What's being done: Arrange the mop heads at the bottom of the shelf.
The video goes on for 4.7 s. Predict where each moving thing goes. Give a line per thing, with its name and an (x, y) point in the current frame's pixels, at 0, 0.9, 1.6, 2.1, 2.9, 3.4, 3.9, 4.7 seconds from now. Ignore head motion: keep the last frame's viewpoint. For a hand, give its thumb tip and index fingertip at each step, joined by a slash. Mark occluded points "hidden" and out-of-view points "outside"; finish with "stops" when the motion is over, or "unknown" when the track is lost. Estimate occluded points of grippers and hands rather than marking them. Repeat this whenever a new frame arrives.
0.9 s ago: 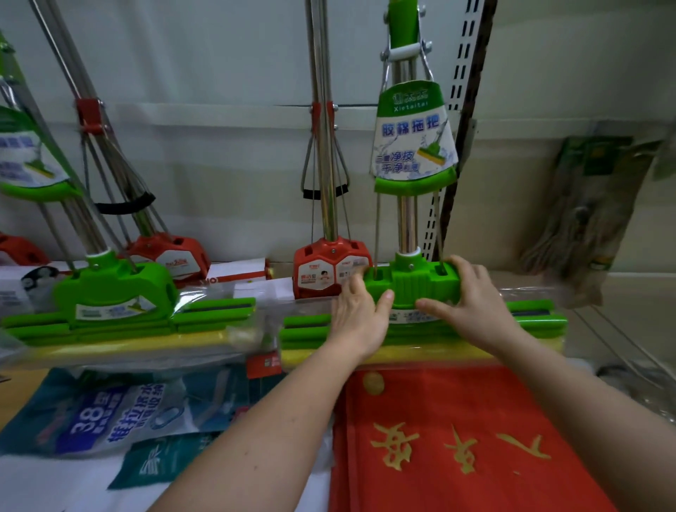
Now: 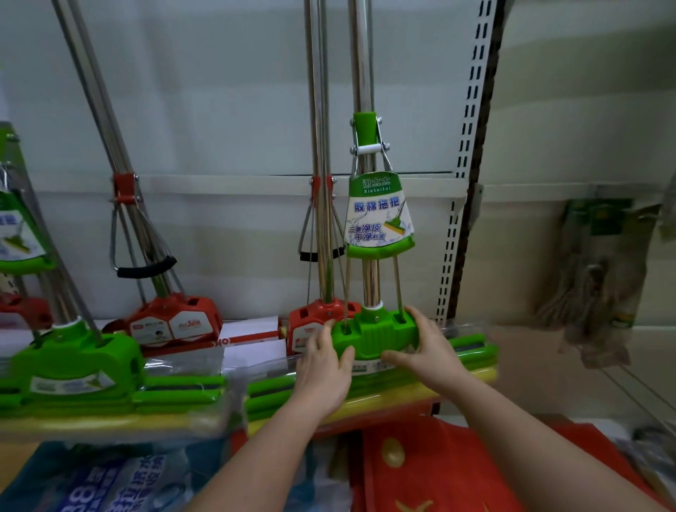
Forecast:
green sponge mop: (372, 243) outside outside outside outside outside outside outside
left hand: (355, 343)/(334, 312) (293, 382)/(279, 348) (118, 385)/(88, 363) (187, 372)/(172, 348) (57, 52)/(69, 70) outside outside outside
right hand: (379, 352)/(402, 300) (378, 385)/(399, 347) (264, 447)/(262, 401) (240, 408)/(247, 374) (203, 145)/(247, 125) outside outside outside

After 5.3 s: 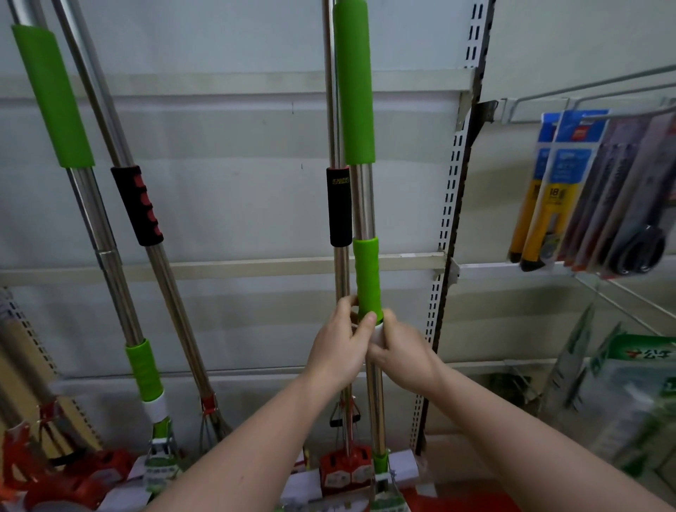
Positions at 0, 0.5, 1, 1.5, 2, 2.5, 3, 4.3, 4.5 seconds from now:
green sponge mop: (369, 280) (357, 274) (358, 271) (353, 260) stops
green sponge mop: (112, 269) (112, 269) (112, 269) (112, 269) (112, 269) (113, 236) (115, 240) (135, 238) (134, 238)
left hand: (371, 309)/(363, 290) (355, 306)/(350, 286) (355, 305)/(349, 284) (237, 286)/(235, 271) (84, 332)/(89, 312) (131, 306)/(139, 293) (135, 293)/(137, 288) (159, 290)/(161, 279) (158, 292)/(164, 280)
right hand: (359, 333)/(369, 321) (349, 320)/(356, 313) (346, 319)/(351, 303) (241, 305)/(244, 289) (97, 293)/(126, 277) (108, 269)/(135, 247) (107, 260)/(128, 253) (129, 267)/(138, 255) (127, 268)/(136, 256)

